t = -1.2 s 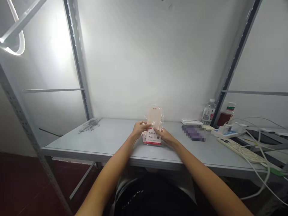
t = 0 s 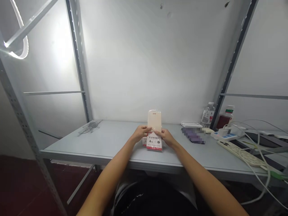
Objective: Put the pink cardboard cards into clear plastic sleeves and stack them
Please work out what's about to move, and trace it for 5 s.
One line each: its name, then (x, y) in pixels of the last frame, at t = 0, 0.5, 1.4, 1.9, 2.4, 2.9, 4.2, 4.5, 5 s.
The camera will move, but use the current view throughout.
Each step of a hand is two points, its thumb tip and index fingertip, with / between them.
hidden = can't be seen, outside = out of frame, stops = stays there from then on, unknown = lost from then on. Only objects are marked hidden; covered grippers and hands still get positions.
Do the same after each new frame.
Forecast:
pink cardboard card: (154, 130) (151, 130) (148, 137) (148, 137) (150, 136) (152, 136) (156, 132) stops
clear plastic sleeve: (154, 130) (151, 129) (148, 137) (148, 137) (150, 136) (152, 136) (156, 132) stops
left hand: (152, 128)/(152, 130) (150, 127)/(149, 130) (139, 128)/(137, 133) (140, 131)/(138, 138) (147, 139)/(143, 140) (145, 136)/(144, 140) (152, 132)/(153, 133) (151, 133)/(152, 134) (151, 132)/(151, 136)
right hand: (155, 131)/(153, 133) (153, 132)/(153, 135) (162, 134)/(162, 140) (162, 137)/(164, 143) (156, 136)/(155, 140) (155, 136)/(156, 136) (157, 134)/(154, 135) (157, 134)/(155, 137) (156, 134)/(154, 138)

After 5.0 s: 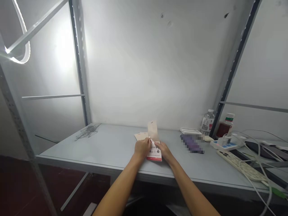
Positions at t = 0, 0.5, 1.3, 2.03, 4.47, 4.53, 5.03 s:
pink cardboard card: (154, 142) (152, 141) (154, 139) (150, 139) (124, 141) stops
pink cardboard card: (141, 137) (141, 137) (141, 137) (141, 137) (149, 140) (149, 140) (152, 139)
left hand: (149, 140)/(149, 143) (144, 137)/(146, 141) (149, 137)/(148, 140) (146, 135)/(143, 140) (145, 139)/(146, 144) (144, 137)/(145, 142) (146, 135)/(146, 139)
right hand: (155, 142)/(152, 146) (153, 142)/(150, 145) (155, 140)/(152, 139) (156, 138)/(153, 143) (149, 142)/(147, 145) unknown

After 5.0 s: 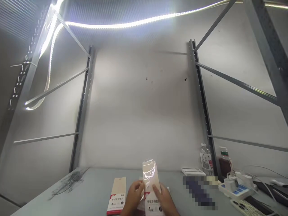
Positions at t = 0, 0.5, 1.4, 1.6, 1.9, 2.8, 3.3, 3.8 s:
pink cardboard card: (152, 189) (133, 191) (121, 194) stops
pink cardboard card: (144, 183) (144, 183) (144, 183) (150, 187) (153, 185) (154, 195) (151, 197) (152, 192)
clear plastic sleeve: (151, 187) (167, 188) hidden hidden hidden hidden hidden hidden
clear plastic sleeve: hidden (145, 193) (145, 193) (147, 185) (150, 180) (155, 188) (154, 190) (155, 180)
left hand: (144, 183)/(145, 189) (127, 178)/(126, 187) unknown
right hand: (154, 183)/(150, 185) (172, 178)/(170, 188) (154, 183)/(152, 189) (153, 184)/(152, 186) (153, 181)/(153, 178) (156, 189)/(155, 193) (155, 191)/(155, 195) (157, 181)/(156, 183)

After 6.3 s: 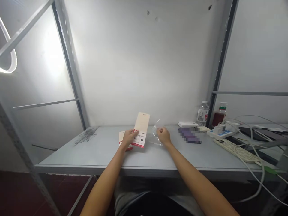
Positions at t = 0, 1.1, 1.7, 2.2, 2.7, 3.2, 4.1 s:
pink cardboard card: (141, 130) (147, 136) (149, 139) (145, 137) (145, 136) (144, 133) (143, 132)
left hand: (140, 131)/(139, 134) (145, 136)/(145, 131) (145, 139)/(144, 129) (141, 137)/(140, 128) (143, 136)/(141, 127) (142, 134)/(139, 126) (141, 132)/(139, 125)
right hand: (158, 130)/(160, 132) (161, 129)/(164, 130) (161, 131)/(161, 121) unknown

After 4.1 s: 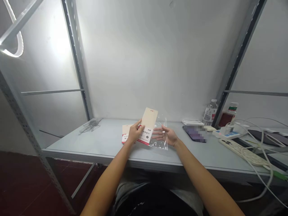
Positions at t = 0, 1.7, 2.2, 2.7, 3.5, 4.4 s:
pink cardboard card: (147, 126) (150, 133) (153, 136) (152, 134) (155, 133) (154, 133)
clear plastic sleeve: (159, 132) (157, 132) (154, 135) stops
left hand: (145, 126)/(142, 119) (148, 128)/(149, 131) (149, 131)/(146, 135) (148, 130)/(143, 133) (149, 129)/(150, 133) (150, 130)/(147, 133)
right hand: (161, 125)/(154, 129) (156, 128)/(153, 130) (154, 130)/(152, 134) (154, 133)/(150, 134) (155, 132)/(151, 131) (154, 135)/(150, 133)

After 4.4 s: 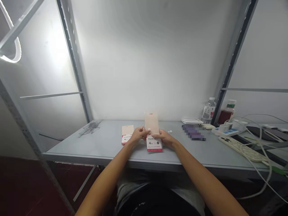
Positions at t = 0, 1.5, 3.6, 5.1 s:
pink cardboard card: (153, 133) (150, 133) (153, 130) (146, 128)
clear plastic sleeve: (153, 133) (150, 133) (162, 125) (158, 130)
left hand: (149, 130)/(146, 134) (139, 129)/(137, 128) (151, 123)/(150, 127) (143, 122)/(144, 127)
right hand: (153, 136)/(149, 133) (155, 130)/(159, 137) (169, 119)/(164, 118) (160, 127)/(154, 131)

